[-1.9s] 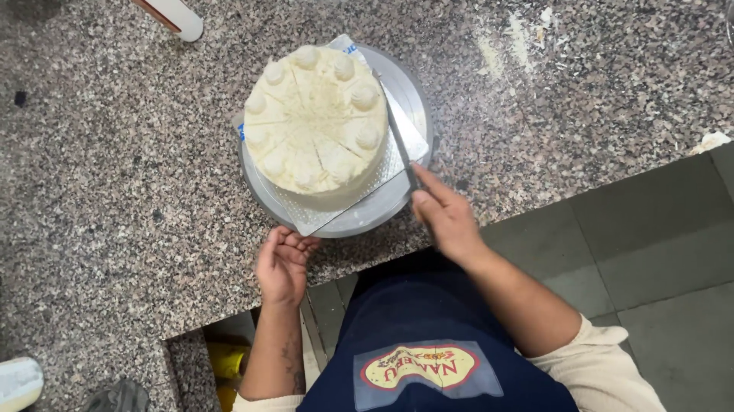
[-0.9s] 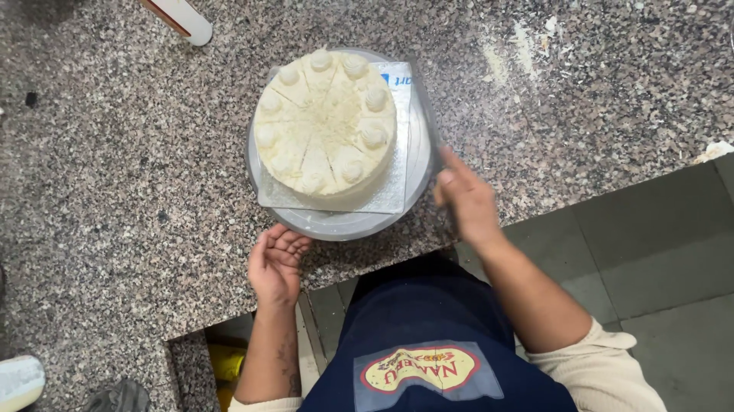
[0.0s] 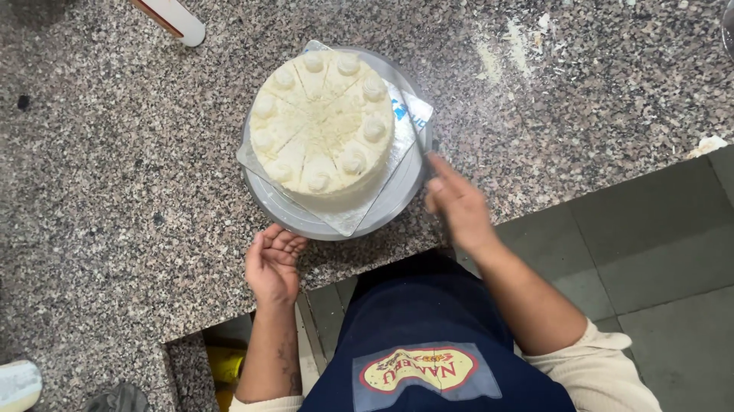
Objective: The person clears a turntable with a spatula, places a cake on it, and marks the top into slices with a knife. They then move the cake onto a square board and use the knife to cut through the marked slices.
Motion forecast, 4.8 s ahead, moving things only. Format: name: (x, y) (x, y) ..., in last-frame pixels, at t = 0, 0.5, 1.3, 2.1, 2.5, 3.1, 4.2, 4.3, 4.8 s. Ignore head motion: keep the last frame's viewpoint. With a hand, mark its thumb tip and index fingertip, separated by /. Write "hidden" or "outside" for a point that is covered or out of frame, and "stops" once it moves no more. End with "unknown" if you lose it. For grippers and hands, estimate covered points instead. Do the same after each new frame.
long metal knife: (425, 162) (422, 166) (451, 139) (414, 160) (449, 147) (450, 166) (468, 146) (444, 160) (449, 157)
left hand: (256, 236)/(282, 225) (261, 234)/(285, 228) (250, 239)/(282, 225) (254, 229)/(289, 222) (251, 227)/(286, 222) (255, 218)/(283, 216) (282, 223)/(297, 228) (282, 220)/(300, 227) (302, 231)/(329, 226)
right hand: (437, 183)/(436, 155) (432, 189)/(430, 159) (456, 174)/(452, 145) (433, 189)/(431, 159) (462, 172)/(461, 144) (464, 205)/(463, 172) (483, 189)/(482, 156) (460, 198)/(456, 166) (461, 192)/(460, 161)

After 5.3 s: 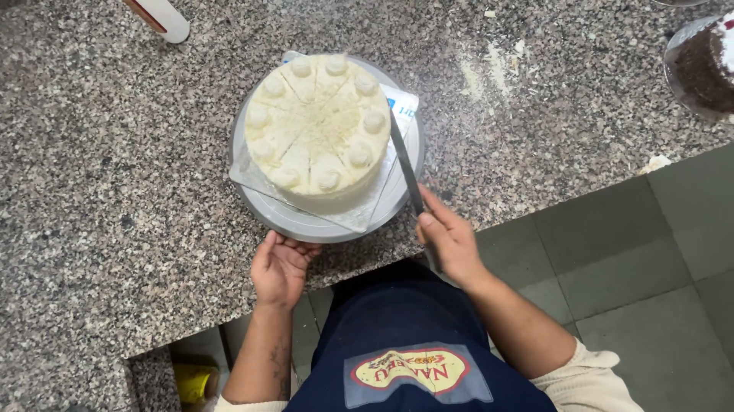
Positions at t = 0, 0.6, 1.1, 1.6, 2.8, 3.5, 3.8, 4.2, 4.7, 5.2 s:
white frosted cake: (318, 129) (317, 126) (321, 131) (325, 137) (329, 138) (318, 138) (339, 138) (357, 157) (351, 178) (343, 181)
square silver cake board: (326, 140) (323, 140) (327, 144) (330, 149) (334, 149) (327, 147) (341, 150) (353, 167) (343, 190) (338, 193)
round metal turntable: (328, 149) (329, 148) (335, 147) (336, 149) (336, 148) (331, 148) (348, 151) (357, 168) (353, 188) (345, 192)
long metal knife: (412, 185) (415, 175) (442, 162) (415, 183) (427, 169) (492, 178) (505, 173) (479, 172) (409, 183) (409, 183)
left hand: (270, 233)/(296, 227) (288, 239)/(317, 229) (290, 242)/(319, 234) (293, 236)/(319, 231) (283, 235)/(304, 224) (297, 239)/(320, 234) (290, 239)/(305, 232) (313, 240)/(321, 231) (322, 246)/(330, 236) (329, 245)/(338, 236)
right hand: (424, 220)/(418, 189) (429, 211)/(427, 182) (456, 192)/(448, 165) (430, 215)/(425, 184) (442, 202)/(436, 171) (495, 209)/(499, 185) (497, 213)/(514, 189) (487, 215)/(485, 197) (384, 239)/(351, 224) (383, 232)/(353, 223)

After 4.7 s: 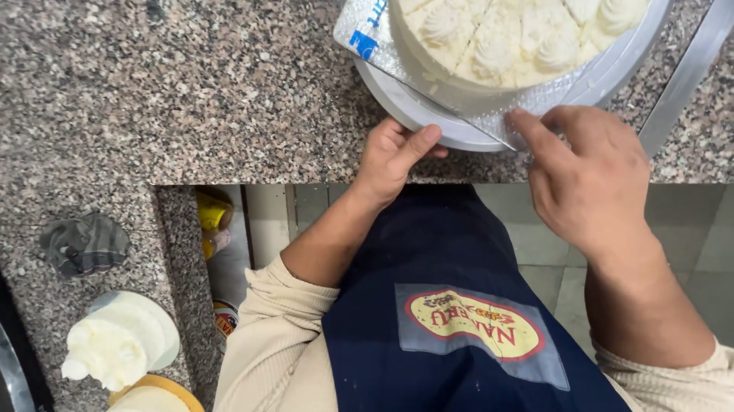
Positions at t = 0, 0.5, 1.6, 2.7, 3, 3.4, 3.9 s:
white frosted cake: (516, 40) (499, 41) (500, 47) (509, 38) (515, 35) (513, 33) (493, 25)
square silver cake board: (493, 57) (482, 59) (494, 63) (502, 55) (509, 55) (506, 53) (486, 40)
round metal turntable: (510, 57) (494, 60) (494, 62) (497, 53) (503, 50) (503, 50) (488, 43)
left hand: (433, 130)/(441, 119) (441, 131)/(453, 122) (464, 141)/(478, 130) (479, 136)/(491, 138) (470, 138)/(485, 147) (432, 124)/(450, 128) (402, 115)/(408, 141)
right hand: (544, 150)/(513, 113) (543, 139)/(507, 113) (534, 144)/(498, 106) (529, 148)/(499, 105) (557, 155)/(540, 111) (587, 161)/(613, 166) (636, 105)/(624, 115)

